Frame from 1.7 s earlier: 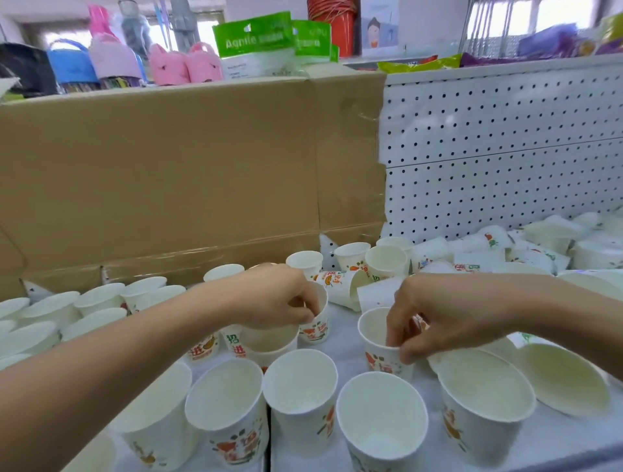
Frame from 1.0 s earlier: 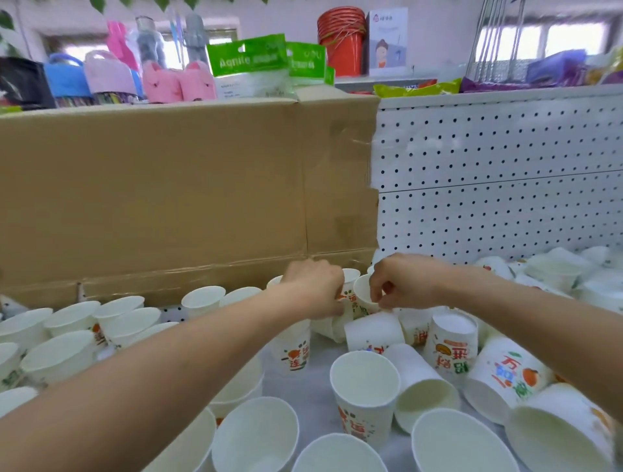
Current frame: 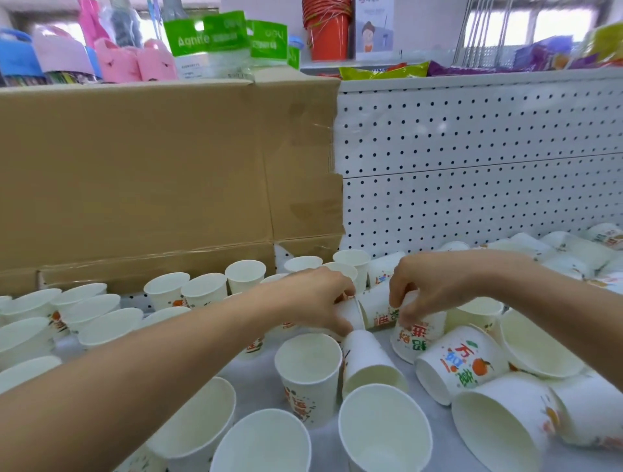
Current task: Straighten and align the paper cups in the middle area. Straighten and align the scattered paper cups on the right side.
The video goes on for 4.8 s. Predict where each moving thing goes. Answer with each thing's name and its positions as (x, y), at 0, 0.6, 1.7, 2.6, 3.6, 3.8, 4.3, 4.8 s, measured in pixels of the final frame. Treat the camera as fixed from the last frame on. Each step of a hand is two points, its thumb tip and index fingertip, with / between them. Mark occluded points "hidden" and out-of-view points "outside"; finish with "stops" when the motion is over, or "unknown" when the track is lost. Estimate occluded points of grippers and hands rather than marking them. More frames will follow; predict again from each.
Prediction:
white printed paper cup: (310, 375) (310, 375) (305, 382) (260, 358) (260, 358) (260, 358) (260, 358) hidden
white printed paper cup: (385, 430) (385, 430) (385, 430) (394, 461) (340, 401) (340, 401) (340, 401) hidden
white printed paper cup: (349, 313) (322, 305) (300, 314) (300, 314) (300, 314) (300, 314) (300, 314) hidden
white printed paper cup: (370, 362) (370, 362) (370, 362) (357, 338) stops
white printed paper cup: (506, 420) (506, 420) (506, 420) (506, 420) (520, 419) (512, 413) (436, 415) (388, 431)
white printed paper cup: (589, 409) (589, 409) (589, 409) (589, 409) (607, 400) (587, 388) (531, 362) (466, 406)
white printed paper cup: (419, 331) (435, 317) stops
left hand: (357, 329)/(354, 299) (323, 322)/(327, 274) (336, 380)/(341, 318) outside/(418, 400) outside/(499, 371) outside/(499, 371) (506, 453)/(432, 355) (429, 454)/(389, 373)
right hand: (397, 322)/(390, 309) (395, 317)/(375, 289) (395, 388)/(328, 356) (368, 382)/(334, 310) outside/(617, 369) outside/(589, 347) (609, 408)/(560, 335) outside/(425, 359)

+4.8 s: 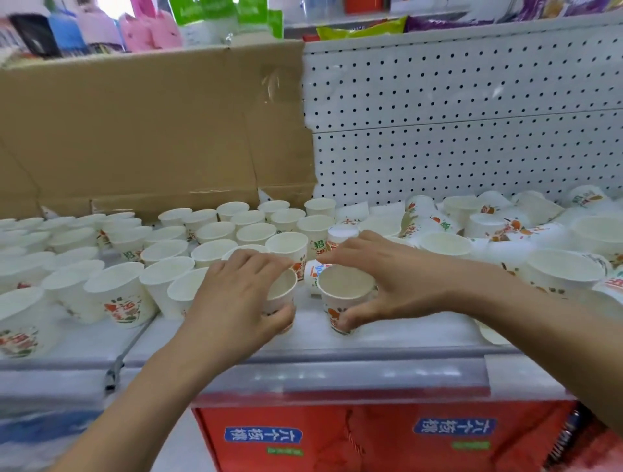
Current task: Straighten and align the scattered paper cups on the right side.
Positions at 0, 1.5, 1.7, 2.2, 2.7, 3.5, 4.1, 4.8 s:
white printed paper cup: (345, 295) (368, 306) (368, 306) (352, 298) (340, 306) (340, 306) (340, 306) hidden
white printed paper cup: (313, 275) (343, 264) (369, 256) (369, 256) (362, 247) (335, 267) (335, 267) hidden
white printed paper cup: (342, 236) (342, 236) (342, 236) (342, 236) (342, 236) (346, 240) (340, 177) hidden
white printed paper cup: hidden (463, 307) (463, 307) (487, 298) (490, 284) stops
white printed paper cup: hidden hidden hidden hidden hidden (377, 243) (397, 243) (397, 243)
left hand: (291, 305)/(292, 267) (334, 264)/(349, 222) (410, 284)/(404, 231) (401, 314)/(392, 266) (389, 234)/(339, 269) (350, 250)/(355, 221) (330, 193)/(321, 176) (350, 221)/(359, 210)
right hand: (335, 321)/(312, 256) (435, 249)/(417, 240) (461, 298)/(435, 273) (477, 270)/(490, 277) (406, 260)/(391, 262) (380, 235)/(399, 242) (346, 189)/(341, 162) (388, 194)/(373, 188)

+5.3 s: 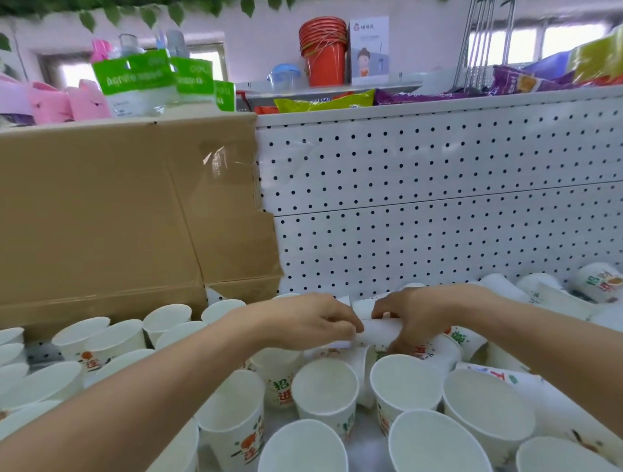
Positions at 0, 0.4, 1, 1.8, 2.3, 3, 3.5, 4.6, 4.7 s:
white printed paper cup: (438, 446) (438, 446) (438, 446) (438, 446) (438, 446) (438, 446) (438, 446) outside outside
white printed paper cup: (355, 365) (353, 378) (352, 354) (362, 366) (366, 364) (342, 364) (337, 350) (371, 350) (371, 350)
white printed paper cup: (382, 333) (392, 316) (391, 324) (391, 324) (391, 324) (412, 326) (381, 328) (395, 329) (395, 329)
white printed paper cup: hidden hidden hidden (385, 285) (405, 302) stops
left hand: (357, 330)/(367, 326) (362, 391)/(376, 330) (353, 372)/(362, 305) (338, 303)/(340, 297) (387, 352)/(380, 333) (376, 349)/(372, 331) (330, 334)/(322, 331) (471, 430)/(493, 403) (466, 437)/(486, 414)
right hand: (385, 360)/(370, 318) (380, 337)/(383, 300) (394, 282)/(405, 283) (380, 286)/(387, 290) (410, 298)/(397, 302) (426, 330)/(407, 319) (383, 320)/(378, 317) (473, 359)/(425, 338) (474, 374)/(418, 344)

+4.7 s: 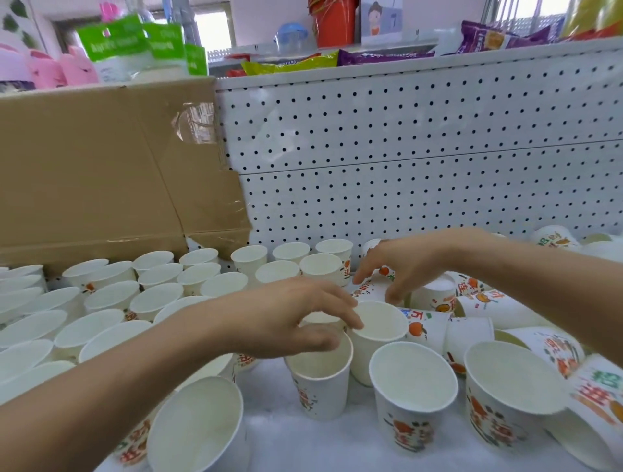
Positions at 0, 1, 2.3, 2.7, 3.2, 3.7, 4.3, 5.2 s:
white printed paper cup: (413, 394) (413, 394) (337, 404) (321, 395) stops
white printed paper cup: (511, 394) (511, 394) (422, 404) (418, 392) stops
white printed paper cup: (319, 375) (275, 372) (296, 383) (296, 383) hidden hidden hidden hidden
white printed paper cup: (376, 336) (332, 347) (333, 331) (333, 331) (333, 331) (333, 331) hidden hidden
white printed paper cup: (375, 289) (349, 290) (352, 295) (352, 295) (352, 295) (352, 295) hidden hidden
white printed paper cup: (592, 409) (592, 409) (592, 409) (592, 409) (613, 391) (621, 401) outside outside
white printed paper cup: (425, 329) (425, 329) (425, 329) (425, 329) (425, 329) (425, 329) (425, 329) (403, 309)
white printed paper cup: (468, 341) (468, 341) (468, 341) (468, 341) (468, 341) (468, 341) (468, 341) (474, 316)
left hand: (343, 338)/(367, 326) (306, 321)/(336, 324) (385, 440)/(379, 381) outside outside/(619, 339) outside (449, 324)/(459, 286) (415, 335)/(414, 281)
right hand: (387, 307)/(350, 284) (342, 289)/(330, 257) (440, 430)/(419, 379) outside outside outside (552, 301)/(520, 290) (478, 278)/(490, 288)

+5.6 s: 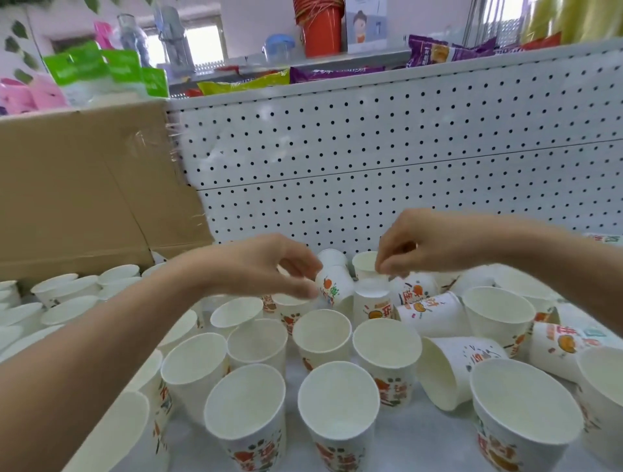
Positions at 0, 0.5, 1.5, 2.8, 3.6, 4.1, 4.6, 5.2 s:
white printed paper cup: (336, 286) (339, 294) (338, 290) (346, 276) (338, 274) (338, 274) (338, 274) hidden
white printed paper cup: (331, 259) (331, 259) (317, 256) (340, 249) (349, 260) hidden hidden hidden
white printed paper cup: (373, 301) (373, 301) (373, 301) (373, 301) (373, 301) (361, 305) (351, 235) (345, 304)
left hand: (319, 294)/(326, 273) (349, 283)/(333, 257) (321, 274)/(324, 275) (333, 270)/(332, 269) (349, 265)/(342, 264) (382, 309)/(372, 281) (340, 247)/(324, 232) (349, 238)/(358, 235)
right hand: (378, 268)/(380, 279) (358, 262)/(348, 256) (317, 269)/(325, 269) (343, 249)/(349, 248) (381, 226)/(371, 232) (367, 270)/(356, 259) (376, 218)/(358, 230) (347, 238)/(353, 241)

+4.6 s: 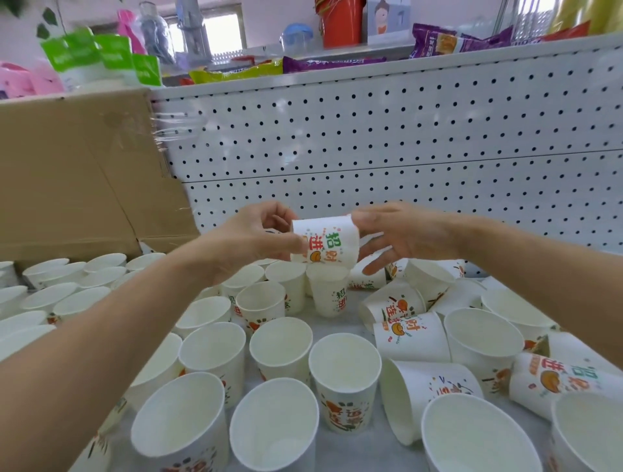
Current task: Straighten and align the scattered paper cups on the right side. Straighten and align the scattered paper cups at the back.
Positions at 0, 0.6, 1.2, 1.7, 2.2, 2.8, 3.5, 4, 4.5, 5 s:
white printed paper cup: (325, 240) (315, 312) (315, 312) (315, 312) (315, 312) (315, 312) (315, 312) (315, 312) (315, 312) hidden
white printed paper cup: (368, 275) (368, 275) (373, 273) (377, 260) (398, 250) (398, 250) (398, 250) (398, 250) hidden hidden
white printed paper cup: (428, 277) (428, 277) (428, 277) (438, 277) (498, 227) (504, 254) stops
white printed paper cup: hidden hidden hidden (408, 262) (408, 262) (401, 268) (396, 267) (394, 257) stops
white printed paper cup: (392, 303) (392, 303) (392, 303) (392, 303) (392, 303) (392, 303) (392, 303) (389, 314) (384, 289) (380, 285)
white printed paper cup: hidden (465, 299) (465, 299) (465, 299) (465, 299) (465, 299) (465, 299) (460, 305) (431, 286) (433, 283)
left hand: (310, 253)/(298, 235) (325, 242)/(335, 240) (364, 260)/(393, 265) (361, 261)/(362, 259) (407, 243)/(405, 240) (404, 272)/(407, 243) (397, 260)/(397, 249) (417, 317)/(410, 283) (392, 301)/(388, 256) (426, 319)/(425, 294)
right hand: (349, 223)/(336, 235) (320, 243)/(331, 246) (422, 249)/(401, 259) (437, 254)/(431, 265) (516, 208)/(514, 210) (437, 266)/(428, 243) (443, 257)/(442, 256) (450, 291)/(483, 293) (443, 277)/(437, 282) (475, 328)/(442, 293)

